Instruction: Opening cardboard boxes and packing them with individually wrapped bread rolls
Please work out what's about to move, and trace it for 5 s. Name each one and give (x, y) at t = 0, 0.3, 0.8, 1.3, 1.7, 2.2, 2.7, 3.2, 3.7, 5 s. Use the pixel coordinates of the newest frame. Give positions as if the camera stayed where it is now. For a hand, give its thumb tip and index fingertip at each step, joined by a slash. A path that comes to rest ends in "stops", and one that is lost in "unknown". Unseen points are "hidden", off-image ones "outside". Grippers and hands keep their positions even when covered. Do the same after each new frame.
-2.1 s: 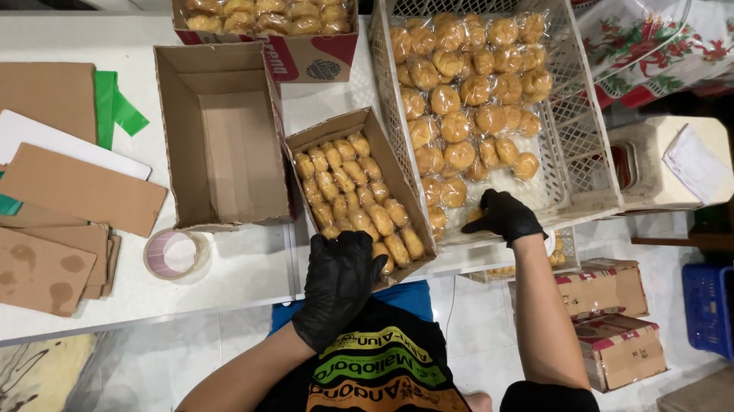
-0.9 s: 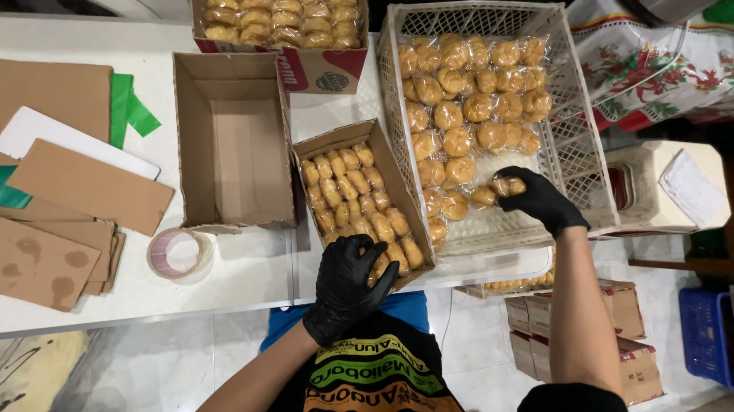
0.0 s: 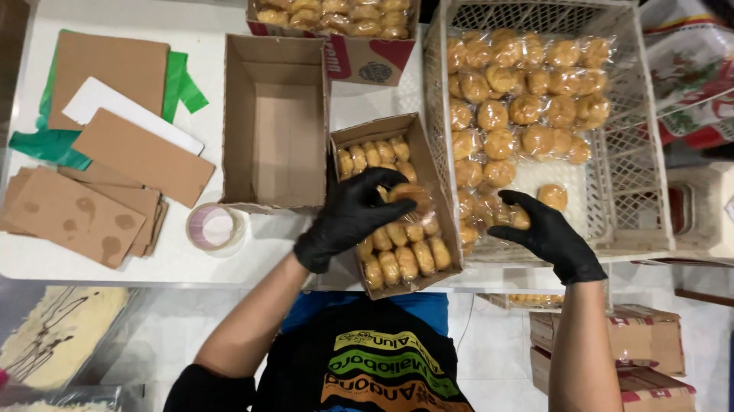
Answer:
wrapped bread roll: (516, 217) (539, 208) (445, 245) (438, 237) (435, 231) (381, 190) (370, 201) hidden hidden hidden
wrapped bread roll: hidden hidden (513, 226) (513, 226) (513, 226) (513, 226) (513, 226) (497, 199) (509, 217) (384, 200)
left hand: (413, 204)/(407, 178) (359, 202)/(373, 201) (374, 203)/(383, 175) (381, 197)/(390, 167) (377, 207)/(385, 177) (364, 213)/(375, 172) (362, 212)/(370, 184) (373, 213)/(379, 193) (368, 194)/(381, 172) (381, 207)/(381, 179)
right hand: (491, 236)/(500, 198) (529, 199)/(523, 186) (447, 241)/(437, 213) (432, 232)/(442, 209) (417, 245)/(435, 215) (394, 206)/(378, 175) (364, 217)/(363, 180) (475, 194)/(487, 182) (519, 210)/(517, 188) (378, 212)/(386, 194)

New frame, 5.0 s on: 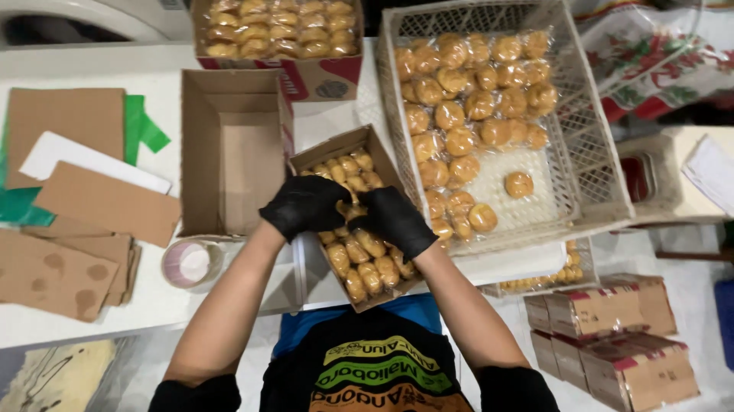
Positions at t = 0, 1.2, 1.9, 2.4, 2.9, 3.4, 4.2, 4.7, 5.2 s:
wrapped bread roll: (482, 217) (447, 233) (403, 236) (406, 235) (395, 227) (399, 229) (398, 236) (397, 233) (392, 231)
left hand: (353, 219)/(350, 191) (418, 238)/(430, 207) (413, 247)/(395, 198) (402, 238)/(395, 215) (391, 239)/(382, 204) (407, 244)/(388, 216) (402, 246)/(387, 211) (401, 244)/(384, 206) (402, 246)/(382, 211)
right hand: (350, 224)/(356, 205) (434, 263)/(450, 213) (447, 253)/(462, 236) (430, 238)/(434, 234) (444, 227)/(458, 215) (403, 247)/(415, 236) (441, 227)/(448, 230) (412, 252)/(416, 244) (401, 259)/(417, 245)

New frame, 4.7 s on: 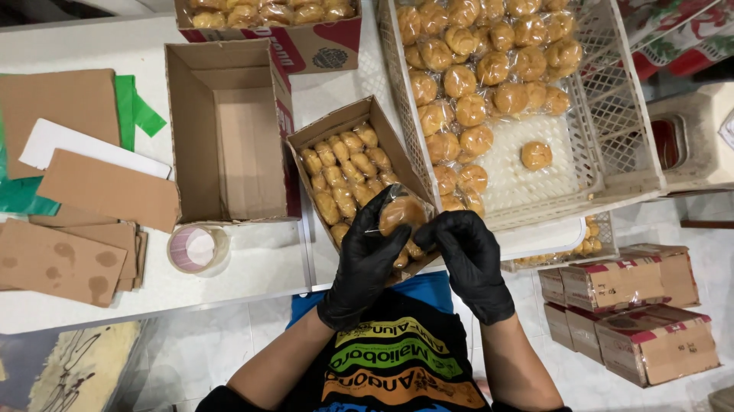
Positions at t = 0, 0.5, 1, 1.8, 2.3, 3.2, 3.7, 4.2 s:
wrapped bread roll: (403, 215) (397, 213) (393, 230) (389, 221) (405, 241) (393, 241) (388, 224) (405, 225)
clear plastic wrapper piece: hidden hidden (434, 218) (428, 197) (429, 215) (453, 237) hidden hidden
left hand: (407, 227)/(388, 186) (408, 228)/(386, 192) (397, 236)/(396, 202) (398, 231)/(389, 189) (408, 249)/(405, 209) (399, 248)/(400, 201) (383, 233)/(392, 194) (402, 219)/(398, 194)
right hand: (419, 234)/(423, 227) (407, 242)/(424, 227) (458, 211)/(455, 214) (473, 213)/(484, 210) (434, 218)/(441, 217) (468, 253)/(481, 234) (518, 339)/(505, 342) (578, 267)/(564, 288)

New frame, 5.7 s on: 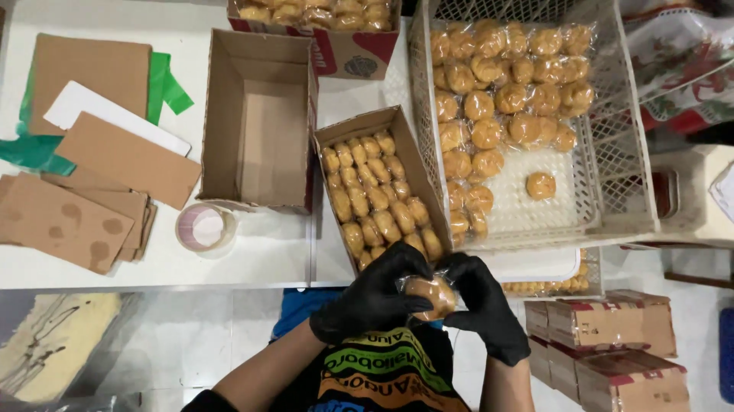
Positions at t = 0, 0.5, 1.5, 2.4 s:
wrapped bread roll: (430, 296) (411, 165) hidden hidden
left hand: (428, 308)/(428, 270) (388, 193)/(383, 168) (406, 188)/(390, 170) (401, 193)/(384, 184)
right hand: (442, 319)/(451, 276) (397, 176)/(409, 148) (519, 188)/(552, 186) (403, 181)/(401, 160)

